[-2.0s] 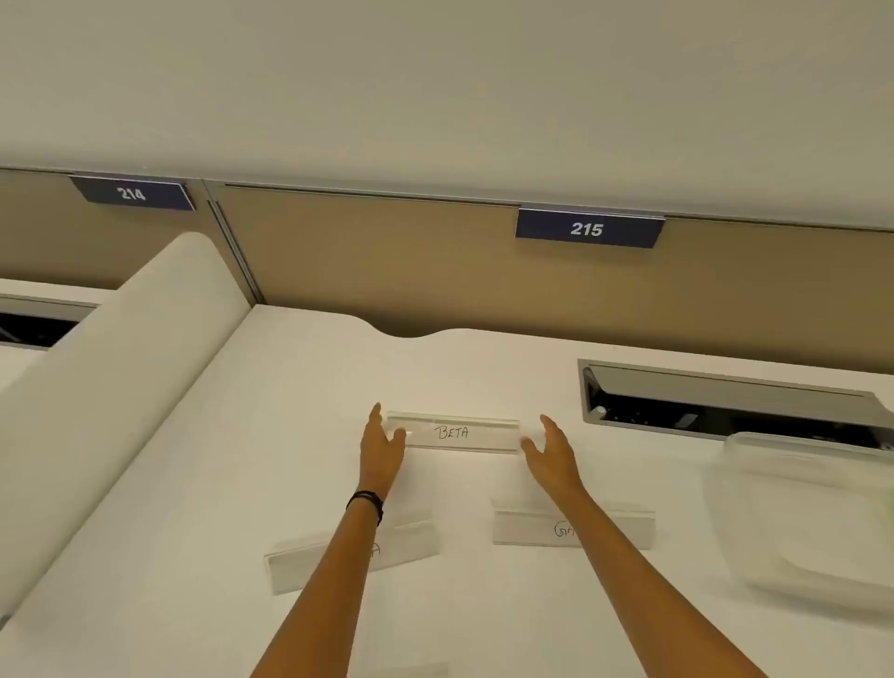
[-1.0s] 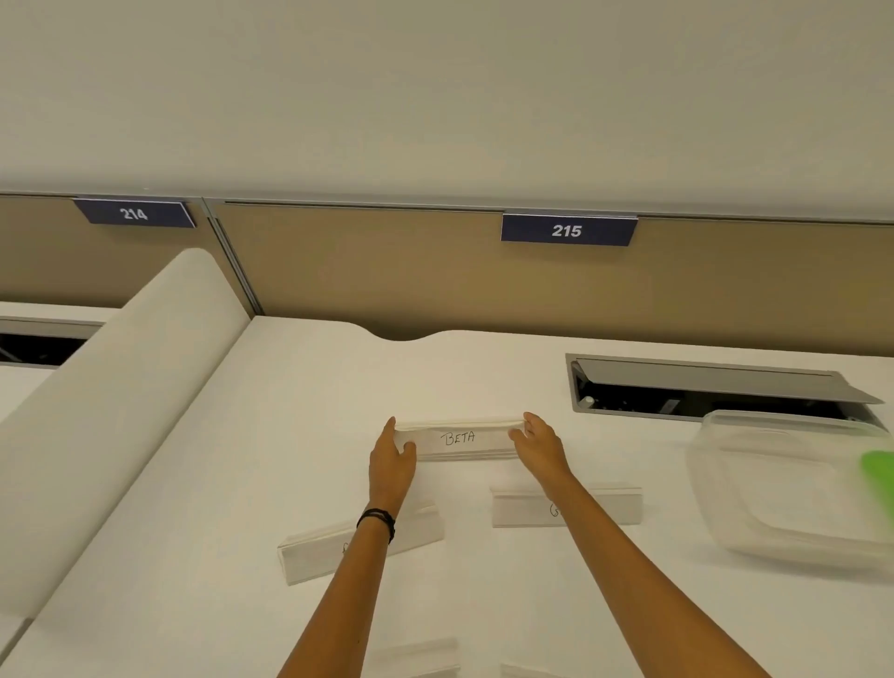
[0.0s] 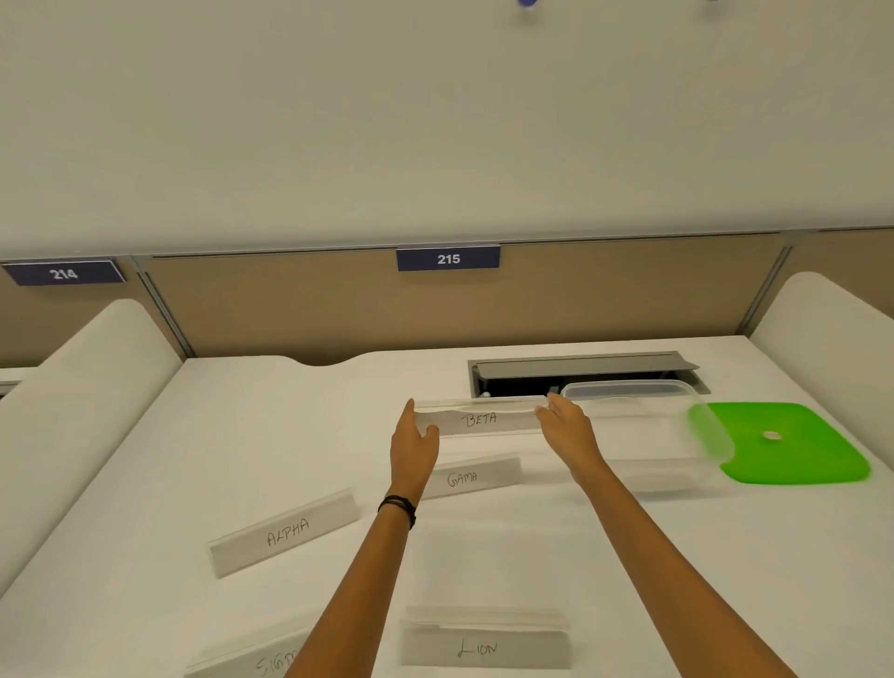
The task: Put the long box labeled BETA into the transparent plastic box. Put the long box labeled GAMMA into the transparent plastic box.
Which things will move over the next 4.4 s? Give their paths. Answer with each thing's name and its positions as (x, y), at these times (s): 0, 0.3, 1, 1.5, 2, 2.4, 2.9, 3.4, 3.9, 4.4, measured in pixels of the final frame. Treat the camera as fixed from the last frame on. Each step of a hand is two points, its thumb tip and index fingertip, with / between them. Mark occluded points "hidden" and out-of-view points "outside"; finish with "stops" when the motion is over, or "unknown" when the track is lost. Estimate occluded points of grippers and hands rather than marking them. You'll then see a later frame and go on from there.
long box labeled BETA: (481, 417) (561, 403) (657, 418) (649, 444) (644, 455) (645, 457) (644, 453) (646, 459) stops
left hand: (431, 426)/(411, 400) (510, 405)/(495, 375) (606, 414)/(587, 395) (616, 441)/(596, 427) (607, 445)/(597, 443) (605, 440)/(596, 441) (600, 425)/(589, 427) (618, 420)/(604, 435) (540, 419)/(543, 415) (408, 468)/(401, 441)
right hand: (539, 408)/(547, 393) (629, 398)/(629, 386) (718, 405)/(734, 418) (701, 423)/(699, 422) (693, 433)/(689, 430) (699, 437)/(693, 432) (705, 436)/(698, 434) (701, 436)/(692, 432) (593, 389)/(581, 378) (528, 464)/(525, 439)

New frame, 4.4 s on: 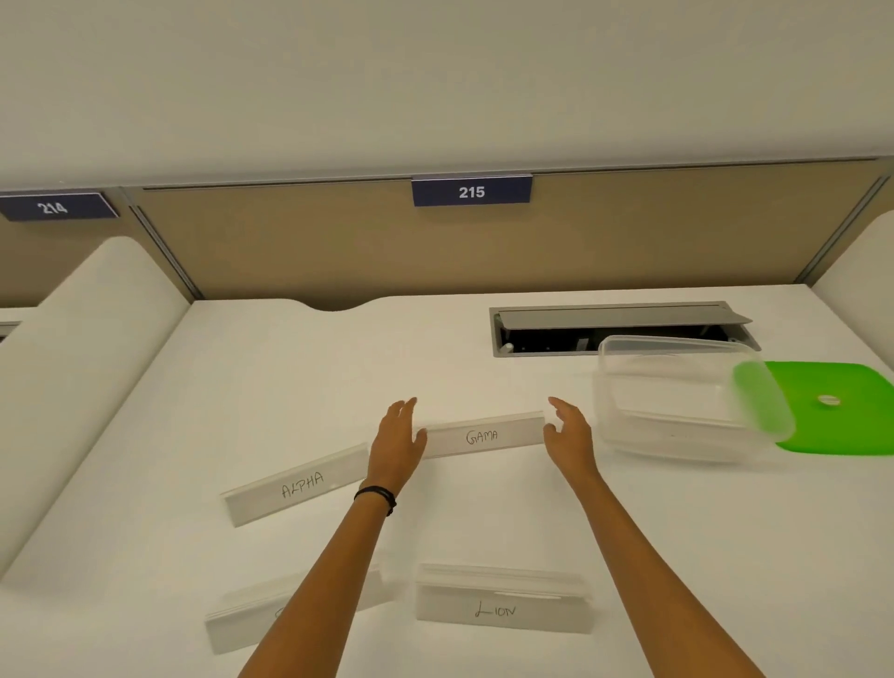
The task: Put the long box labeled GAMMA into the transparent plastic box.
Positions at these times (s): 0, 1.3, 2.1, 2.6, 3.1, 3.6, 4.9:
long box labeled GAMA: (482, 435) (468, 441) (541, 382) (675, 374) (703, 405) (695, 413) (693, 428)
left hand: (422, 427)/(415, 398) (400, 425)/(402, 454) (478, 389)/(459, 365) (611, 363)/(589, 338) (645, 388)/(644, 392) (645, 401)/(653, 414) (661, 397)/(645, 405)
right hand: (551, 426)/(549, 399) (525, 425)/(534, 409) (610, 374)/(614, 352) (756, 379)/(762, 362) (788, 406)/(777, 403) (767, 401)/(765, 401) (746, 404)/(728, 409)

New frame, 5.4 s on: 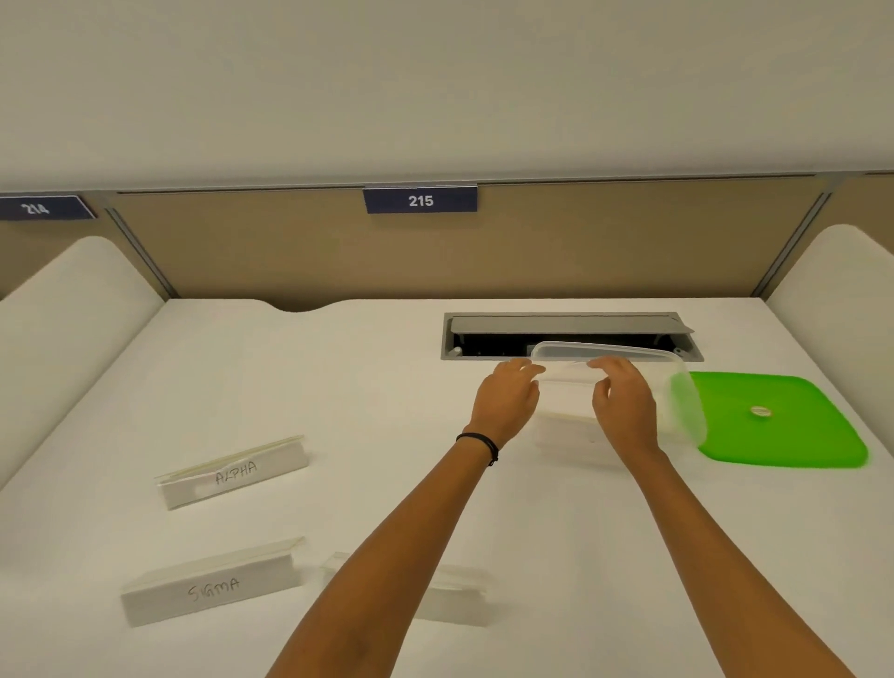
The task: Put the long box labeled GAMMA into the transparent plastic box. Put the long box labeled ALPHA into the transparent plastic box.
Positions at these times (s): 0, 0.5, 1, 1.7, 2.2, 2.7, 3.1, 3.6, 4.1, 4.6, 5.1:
long box labeled ALPHA: (235, 471) (235, 471) (235, 471) (230, 472) (226, 473) (266, 454) (314, 437) (401, 412) (483, 372) (572, 374) (611, 393)
left hand: (532, 378)/(538, 363) (378, 391)/(389, 377) (208, 440)/(216, 423) (172, 476)/(163, 484) (170, 482)/(157, 487) (213, 461)/(194, 449) (261, 441)/(254, 436) (346, 414)/(326, 392) (430, 376)/(410, 343) (516, 379)/(505, 340) (558, 388)/(550, 359)
right hand: (609, 381)/(592, 362) (469, 394)/(453, 378) (336, 441)/(343, 416) (280, 458)/(298, 436) (277, 459)/(283, 460) (319, 439)/(322, 437) (369, 427)/(376, 429) (458, 414)/(463, 399) (548, 385)/(561, 363) (639, 388)/(651, 369) (688, 401)/(683, 406)

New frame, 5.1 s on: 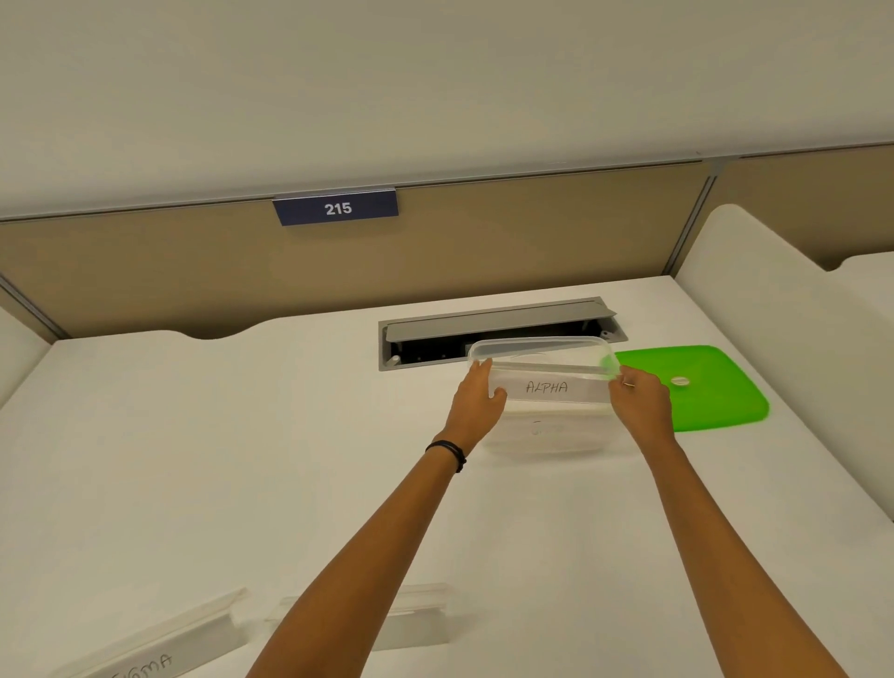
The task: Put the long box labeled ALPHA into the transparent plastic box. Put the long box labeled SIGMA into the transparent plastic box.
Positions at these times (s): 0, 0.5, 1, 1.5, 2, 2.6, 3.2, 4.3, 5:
long box labeled ALPHA: (549, 384) (548, 411) (546, 415) (545, 418) stops
long box labeled SIGMA: (144, 654) (144, 654) (144, 654) (144, 654) (144, 654) (144, 654) (144, 654) (132, 669) (241, 528)
left hand: (499, 387)/(488, 358) (504, 403)/(500, 402) (506, 409)/(502, 401) (509, 406)/(503, 408) (512, 398)/(509, 415) (462, 427)/(468, 411) (183, 550)/(197, 522) outside (143, 564)/(146, 562)
right hand: (619, 383)/(616, 388) (608, 394)/(617, 404) (607, 401)/(606, 402) (569, 387)/(577, 417) (572, 388)/(571, 405) (514, 401)/(511, 377) (300, 542)/(286, 518) (210, 632)/(213, 646) (307, 516)/(315, 483)

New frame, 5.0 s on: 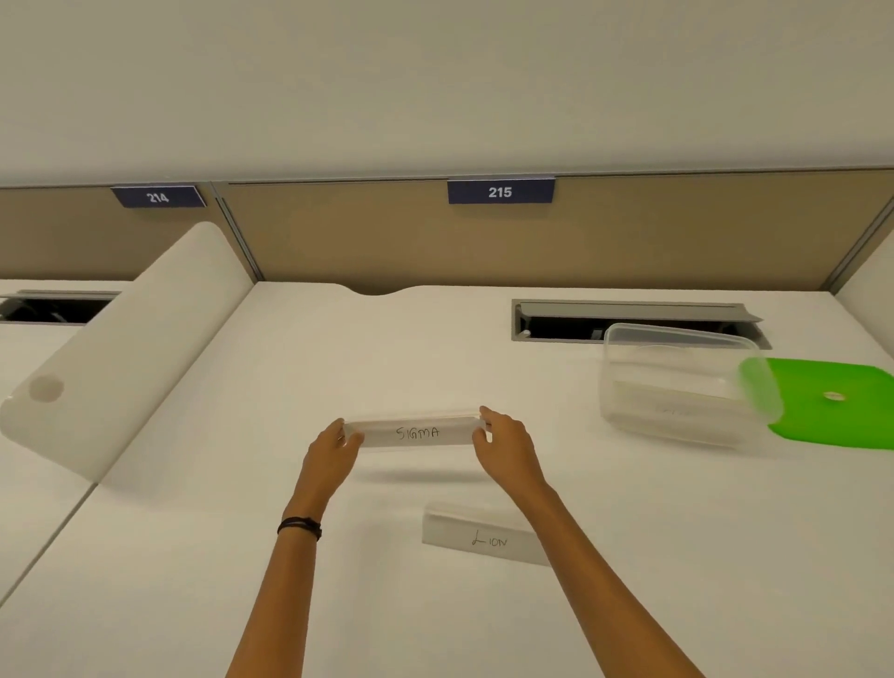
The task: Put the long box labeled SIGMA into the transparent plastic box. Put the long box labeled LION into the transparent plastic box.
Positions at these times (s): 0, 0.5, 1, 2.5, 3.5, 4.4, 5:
long box labeled SIGMA: (416, 431) (547, 386) (682, 342) (677, 378) stops
left hand: (353, 435)/(349, 439) (496, 389)/(489, 369) (631, 336)/(610, 309) (636, 365)/(626, 359) (662, 337)/(658, 335) (446, 470)/(441, 447) (436, 513)/(421, 522)
right hand: (478, 427)/(480, 407) (618, 397)/(622, 374) (764, 361)/(768, 342) (744, 375)/(735, 375) (741, 344)/(726, 344) (596, 513)/(583, 510) (577, 532)/(595, 537)

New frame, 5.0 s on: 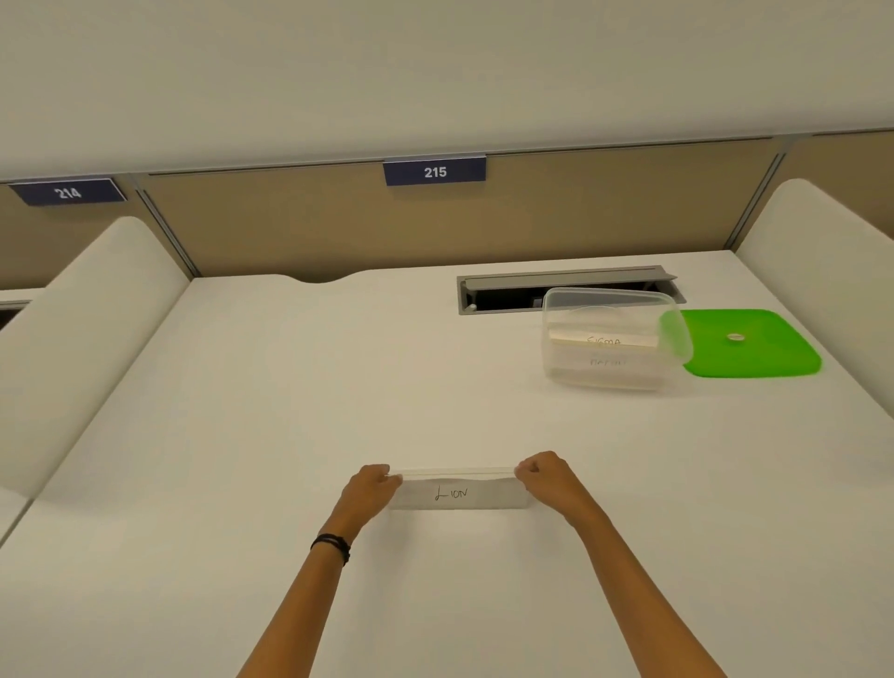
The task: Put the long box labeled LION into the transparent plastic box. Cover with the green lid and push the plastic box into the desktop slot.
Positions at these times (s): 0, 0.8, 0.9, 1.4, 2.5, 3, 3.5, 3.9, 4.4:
long box labeled LION: (455, 489) (554, 369) (568, 355) (615, 312) (607, 334) stops
green plastic lid: (738, 341) (738, 341) (738, 341) (738, 341) (738, 341) (738, 341) (738, 341) (738, 341) (727, 360)
left hand: (396, 477)/(382, 485) (498, 373)/(492, 355) (514, 355)/(509, 337) (564, 306)/(558, 290) (567, 325)/(564, 320) (562, 328)/(557, 317) (619, 302)/(617, 289) (738, 346)/(736, 331) (719, 384)/(698, 355)
right hand: (525, 475)/(539, 473) (619, 360)/(617, 359) (636, 347)/(635, 341) (673, 307)/(675, 299) (656, 329)/(651, 328) (648, 319)/(640, 318) (717, 339)/(719, 316) (718, 389)/(717, 378) (784, 365)/(796, 358)

